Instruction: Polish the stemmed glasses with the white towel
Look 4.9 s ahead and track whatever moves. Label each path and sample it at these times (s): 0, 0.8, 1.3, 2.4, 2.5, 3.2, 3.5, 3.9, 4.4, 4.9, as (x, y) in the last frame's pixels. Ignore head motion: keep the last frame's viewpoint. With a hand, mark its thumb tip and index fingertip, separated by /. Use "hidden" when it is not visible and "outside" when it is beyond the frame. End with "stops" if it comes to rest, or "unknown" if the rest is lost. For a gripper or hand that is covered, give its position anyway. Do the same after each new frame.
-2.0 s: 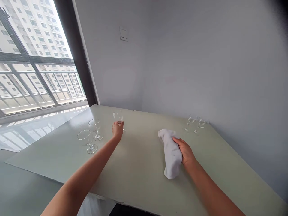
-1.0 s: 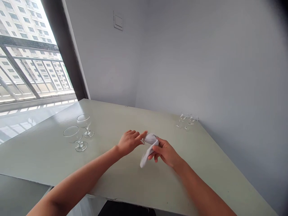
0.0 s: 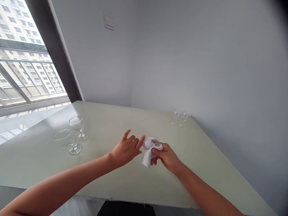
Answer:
white towel: (150, 151) (145, 162) (144, 159) (141, 135) (141, 137) (146, 131) (141, 140) (149, 130) (141, 134) (131, 147)
clear stemmed glass: (147, 143) (147, 151) (148, 147) (143, 147) (142, 146) (151, 123) (147, 124) (133, 123) (132, 122) (130, 121)
left hand: (141, 149)/(144, 139) (139, 155)/(138, 150) (139, 149)/(138, 142) (134, 149)/(134, 151) (134, 147)/(134, 149) (144, 134)/(145, 125) (145, 128)/(143, 123) (133, 125)/(134, 126) (130, 124)/(134, 125) (130, 125)/(122, 118)
right hand: (151, 150)/(149, 154) (147, 166)/(142, 162) (146, 155)/(142, 155) (143, 138)/(140, 143) (146, 131)/(146, 138) (146, 128)/(142, 126) (147, 131)/(141, 134) (154, 127)/(149, 132) (145, 135)/(143, 134) (139, 137)/(136, 144)

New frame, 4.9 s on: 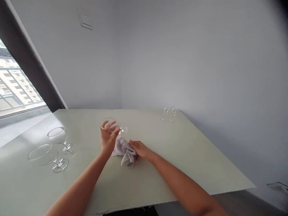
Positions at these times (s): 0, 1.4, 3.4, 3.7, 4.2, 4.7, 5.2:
white towel: (125, 151) (126, 154) (143, 150) (143, 145) (150, 142) (132, 145) (135, 146)
clear stemmed glass: (113, 127) hidden (183, 113) stops
clear stemmed glass: (60, 139) (60, 139) hidden hidden (129, 132) (128, 136) (133, 140)
left hand: (120, 129)/(111, 122) (136, 145)/(134, 136) unknown

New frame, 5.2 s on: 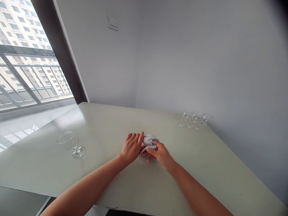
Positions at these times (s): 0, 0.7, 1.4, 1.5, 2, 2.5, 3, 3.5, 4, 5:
white towel: (148, 147) (154, 146) (151, 151) (153, 153) (150, 151) (149, 153) (147, 152) (150, 152) (163, 132) (161, 141)
clear stemmed glass: (147, 141) (152, 138) (148, 142) (147, 147) (146, 143) (146, 143) (146, 142) (146, 141) (140, 139) (164, 130)
left hand: (145, 144)/(145, 134) (146, 143)/(145, 136) (144, 145)/(142, 143) (143, 146)/(140, 151) (140, 144)/(141, 142) (141, 144)/(138, 143) (141, 145)/(139, 140) (141, 143)/(138, 141) (135, 144)/(130, 149) (155, 140)/(158, 133)
right hand: (148, 148)/(144, 143) (156, 141)/(153, 144) (153, 148)/(149, 147) (154, 156)/(149, 154) (150, 153)/(147, 152) (151, 148)/(147, 147) (151, 146)/(148, 146) (151, 147)/(147, 144) (160, 142)/(155, 138) (160, 136)/(156, 135)

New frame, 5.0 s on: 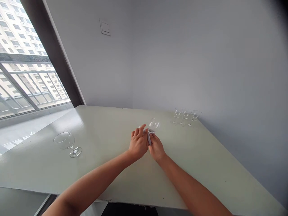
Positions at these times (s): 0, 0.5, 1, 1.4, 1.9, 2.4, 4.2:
white towel: (150, 137) (141, 143) (136, 139) (134, 147) (137, 149) (137, 149) (147, 156)
clear stemmed glass: (153, 127) (135, 128) (127, 125) (120, 122) (132, 127) (168, 116) (165, 117)
left hand: (147, 136)/(149, 130) (139, 129)/(137, 126) unknown
right hand: (150, 133)/(147, 132) (146, 136)/(144, 138) (140, 145)/(138, 141) (135, 150)/(135, 144) (135, 137)/(137, 137) (164, 121)/(164, 119) (150, 139)/(148, 141)

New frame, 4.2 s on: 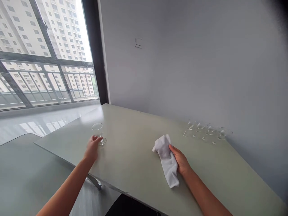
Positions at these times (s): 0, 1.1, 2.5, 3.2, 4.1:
white towel: (167, 159) (155, 137) (159, 141) stops
clear stemmed glass: hidden (150, 134) (158, 140) (157, 140) (156, 143)
right hand: (169, 145)/(165, 147) (158, 134)/(155, 131) (160, 145)/(157, 145) (163, 142)/(159, 143) (159, 147)/(157, 146)

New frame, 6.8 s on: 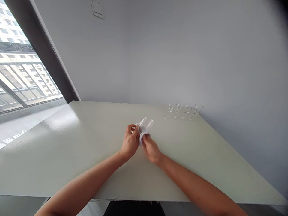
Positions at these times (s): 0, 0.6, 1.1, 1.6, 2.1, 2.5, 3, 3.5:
white towel: (143, 135) (140, 144) (135, 146) (140, 143) (137, 154) stops
clear stemmed glass: (145, 126) (133, 130) (132, 130) (127, 123) (134, 128) (173, 118) (198, 116) (198, 114)
left hand: (138, 134)/(141, 127) (138, 130)/(139, 126) (133, 127)/(137, 130) (129, 124)/(126, 117) (140, 135)/(133, 121) (142, 140)/(142, 131) (141, 139)/(142, 137) (136, 132)/(139, 133)
right hand: (144, 133)/(139, 131) (144, 134)/(142, 140) (139, 150)/(136, 151) (142, 136)/(139, 138) (140, 134)/(139, 130) (169, 121)/(168, 120) (193, 119)/(195, 119) (181, 125)/(182, 126)

